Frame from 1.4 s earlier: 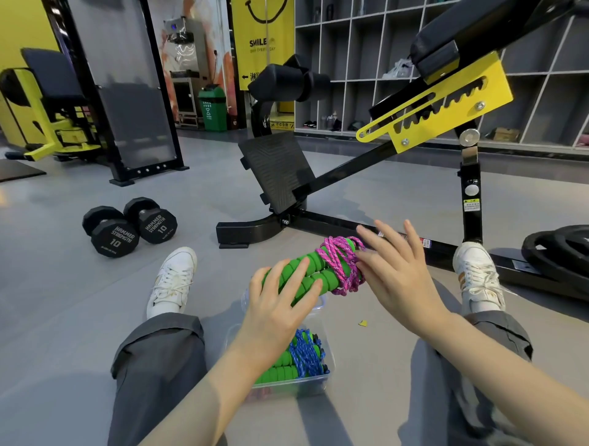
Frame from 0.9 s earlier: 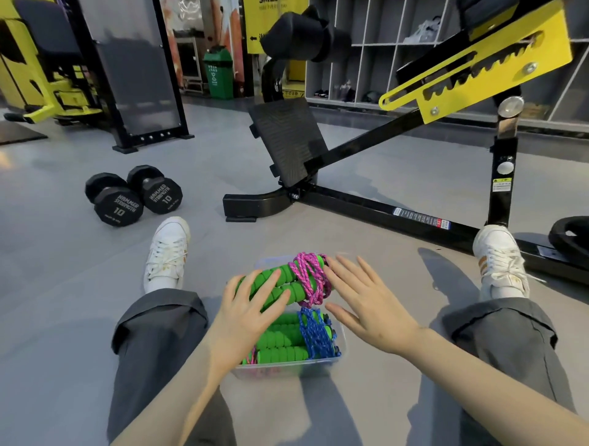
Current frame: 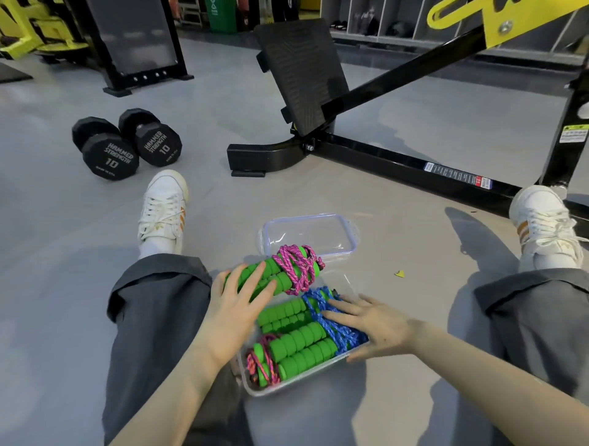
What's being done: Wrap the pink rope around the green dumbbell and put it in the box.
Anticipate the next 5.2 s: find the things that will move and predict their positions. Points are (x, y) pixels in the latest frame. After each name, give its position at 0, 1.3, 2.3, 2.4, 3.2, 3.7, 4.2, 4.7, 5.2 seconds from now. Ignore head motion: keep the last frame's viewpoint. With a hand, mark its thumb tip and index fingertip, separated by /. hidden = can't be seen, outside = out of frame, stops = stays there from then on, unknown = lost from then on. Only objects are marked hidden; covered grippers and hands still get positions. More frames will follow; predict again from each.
green-handled jump rope with pink cord: (279, 275) (283, 282) (303, 295) (309, 301) (350, 332) (345, 338) (342, 336) (349, 357) (347, 355)
transparent plastic box: (302, 338) (328, 321) (346, 314) (334, 317) (334, 325) stops
left hand: (233, 311)/(264, 279) (247, 290)/(271, 280) (271, 293)/(293, 290) (287, 292)/(303, 297) (343, 351)/(346, 328) (335, 364)/(348, 338) (311, 361)/(331, 336) (336, 330)/(320, 322) (335, 321)/(320, 314)
right hand: (341, 361)/(321, 307) (345, 413)/(311, 373) (406, 361)/(378, 350) (422, 366)/(387, 355) (379, 335)/(364, 308) (367, 355)/(374, 314) (356, 349)/(364, 317) (356, 326)/(357, 315) (351, 331)/(347, 293)

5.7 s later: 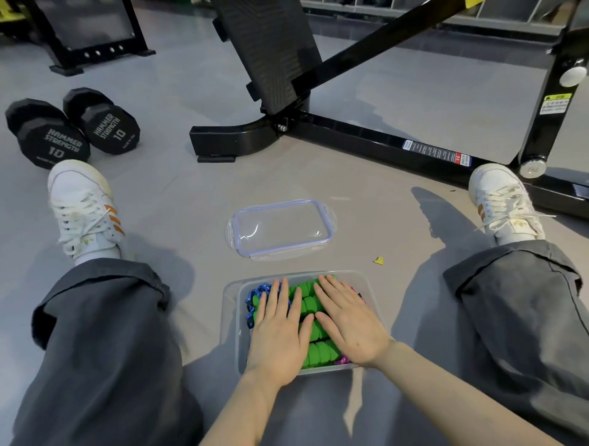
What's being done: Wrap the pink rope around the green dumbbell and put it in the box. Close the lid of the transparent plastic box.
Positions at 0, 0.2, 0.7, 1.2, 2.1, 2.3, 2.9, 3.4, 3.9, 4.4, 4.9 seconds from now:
clear plastic lid with blue rim: (282, 227) (282, 227) (282, 227) (282, 227) (282, 227) (282, 227) (282, 227) (282, 227) (292, 237) (293, 236) (301, 227)
left hand: (305, 305)/(292, 299) (304, 304)/(292, 298) (285, 259)/(274, 245) (297, 303)/(294, 293) (304, 298)/(281, 281) (304, 302)/(285, 300) (285, 246)/(276, 231) (294, 258)/(280, 245) (251, 238)/(235, 226) (251, 238)/(232, 238) (249, 231)/(219, 225)
right hand: (319, 313)/(314, 278) (317, 311)/(313, 277) (316, 259)/(310, 244) (312, 293)/(307, 290) (315, 303)/(320, 290) (331, 307)/(329, 271) (314, 248)/(318, 238) (310, 249)/(310, 240) (338, 237)/(342, 231) (343, 235)/(351, 231) (362, 226)/(378, 224)

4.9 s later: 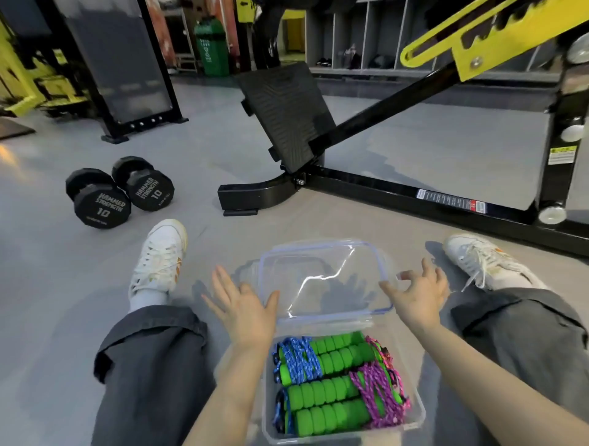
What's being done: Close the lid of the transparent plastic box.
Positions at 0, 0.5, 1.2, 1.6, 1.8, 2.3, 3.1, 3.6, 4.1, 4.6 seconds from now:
transparent plastic box: (338, 383) (338, 383) (338, 383) (338, 383) (338, 383) (338, 383) (338, 383) (338, 383) (333, 377) (334, 355)
clear plastic lid with blue rim: (323, 280) (341, 373) (340, 376) (342, 377) (342, 380) (338, 380) (338, 380) (337, 377) (335, 375) (336, 352)
left hand: (274, 286)/(246, 280) (284, 376)/(250, 368) (281, 378)/(257, 387) (331, 428)/(307, 383) (330, 431)/(310, 376) (326, 431)/(312, 386) (325, 439)/(310, 385) (323, 425)/(311, 393) outside/(310, 410) (284, 379)/(300, 335)
right hand: (382, 279)/(398, 277) (406, 376)/(429, 363) (404, 376)/(424, 356) (405, 384)/(425, 358) (408, 384)/(429, 354) (393, 422)/(395, 373) (392, 422)/(383, 370) (389, 420)/(381, 369) (385, 356)/(385, 358) (359, 351)/(389, 316)

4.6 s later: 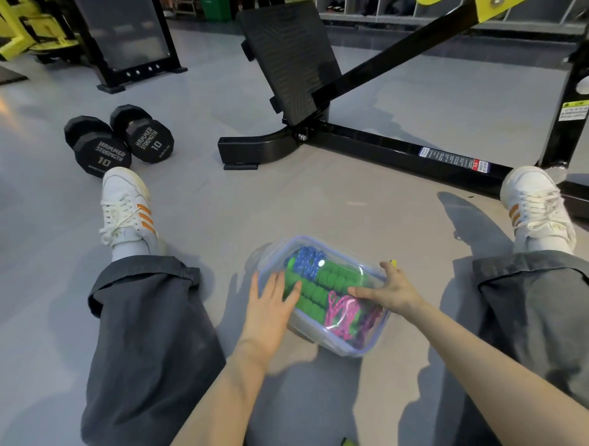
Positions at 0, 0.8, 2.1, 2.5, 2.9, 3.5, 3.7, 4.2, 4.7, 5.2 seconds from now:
transparent plastic box: (326, 298) (318, 315) (328, 300) (334, 311) (329, 311) (334, 301) (321, 311) (332, 307) stops
clear plastic lid with blue rim: (326, 292) (318, 308) (328, 292) (334, 303) (329, 304) (334, 294) (321, 304) (331, 299) stops
left hand: (278, 313)/(294, 276) (337, 369)/(313, 314) (328, 325)/(312, 322) (308, 334)/(303, 312) (314, 346)/(301, 312) (291, 330)/(285, 308) (287, 351)/(293, 320) (333, 335)/(316, 290) (329, 365)/(315, 326) (327, 363)/(315, 330)
right hand: (348, 291)/(380, 264) (353, 366)/(352, 312) (363, 315)/(356, 286) (364, 341)/(362, 326) (369, 344)/(362, 296) (350, 337)/(362, 305) (348, 333)/(346, 317) (364, 358)/(356, 317) (348, 368)/(351, 326) (348, 357)/(354, 323)

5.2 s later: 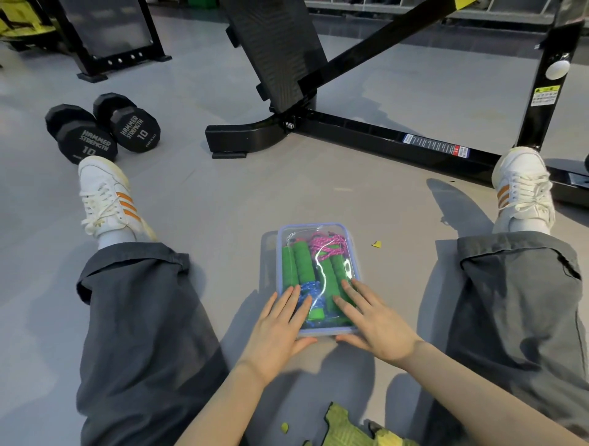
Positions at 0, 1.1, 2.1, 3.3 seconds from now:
left hand: (314, 335)/(303, 306) (301, 327)/(298, 287) (295, 321)/(286, 296) (327, 287)/(300, 272)
right hand: (333, 328)/(339, 298) (347, 318)/(347, 292) (342, 313)/(347, 283) (332, 269)/(346, 264)

